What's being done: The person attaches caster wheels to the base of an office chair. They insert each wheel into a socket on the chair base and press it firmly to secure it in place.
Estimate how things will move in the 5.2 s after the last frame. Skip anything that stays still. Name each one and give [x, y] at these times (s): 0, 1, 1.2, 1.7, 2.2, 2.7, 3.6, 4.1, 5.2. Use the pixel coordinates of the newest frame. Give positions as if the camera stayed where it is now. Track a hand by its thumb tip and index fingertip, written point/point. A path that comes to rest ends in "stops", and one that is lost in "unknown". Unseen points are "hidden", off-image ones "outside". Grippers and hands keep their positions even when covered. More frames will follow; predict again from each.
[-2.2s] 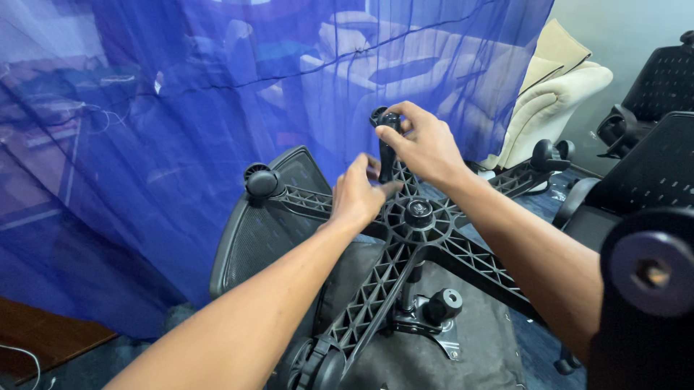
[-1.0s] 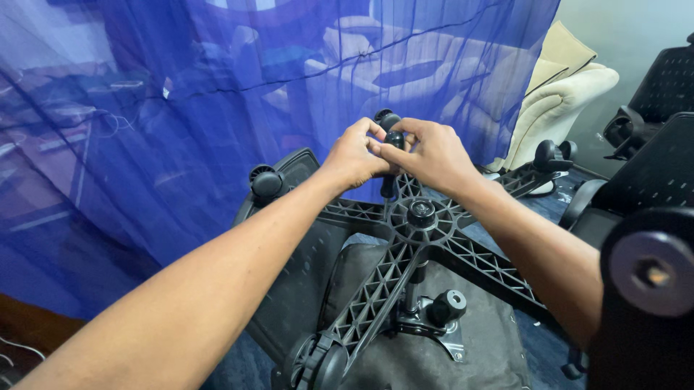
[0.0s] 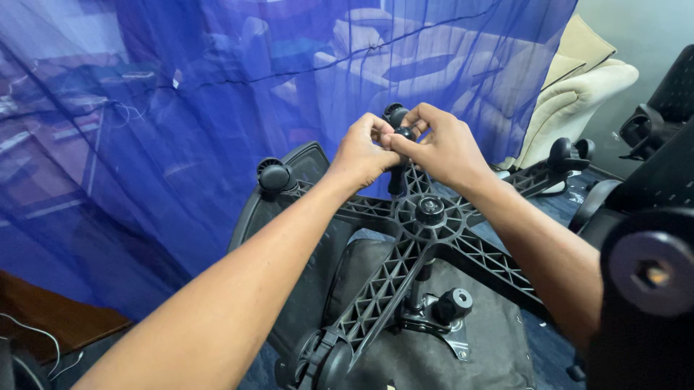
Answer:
left hand: [402, 159]/[390, 132] [408, 162]/[401, 132] [421, 172]/[400, 136] [414, 177]/[401, 147] [413, 168]/[394, 137] [415, 166]/[395, 145] [399, 155]/[391, 131] [402, 162]/[391, 137] [408, 172]/[404, 144]
right hand: [387, 139]/[407, 129] [401, 141]/[396, 139] [389, 140]/[407, 128] [386, 146]/[408, 140] [391, 144]/[407, 130] [402, 141]/[415, 131] [398, 135]/[391, 127] [394, 149]/[386, 138] [400, 151]/[413, 138]

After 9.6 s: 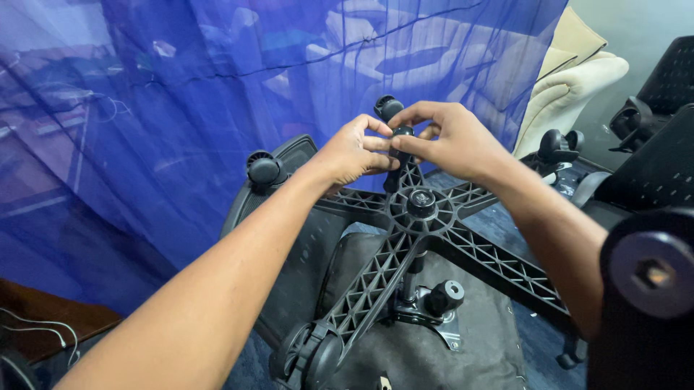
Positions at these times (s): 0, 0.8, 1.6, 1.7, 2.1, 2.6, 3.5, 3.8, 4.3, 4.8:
left hand: [393, 162]/[389, 133] [409, 174]/[402, 145] [402, 166]/[388, 138] [401, 165]/[390, 137] [407, 170]/[395, 141] [408, 168]/[398, 147] [400, 171]/[397, 138] [397, 166]/[386, 139] [407, 164]/[401, 140] [407, 169]/[400, 149]
right hand: [397, 145]/[395, 129] [392, 145]/[409, 135] [391, 143]/[393, 125] [398, 143]/[390, 129] [381, 140]/[406, 129] [388, 141]/[409, 137] [394, 140]/[392, 132] [393, 139]/[403, 131] [385, 134]/[412, 123] [387, 134]/[417, 128]

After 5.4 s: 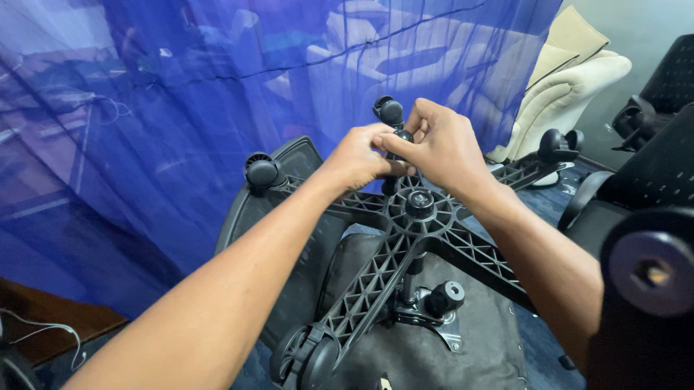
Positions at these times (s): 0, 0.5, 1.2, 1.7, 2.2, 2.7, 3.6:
right hand: [380, 139]/[414, 137] [383, 139]/[415, 135] [392, 138]/[412, 134] [380, 142]/[413, 134] [379, 135]/[414, 131] [393, 141]/[409, 136] [401, 141]/[397, 127]

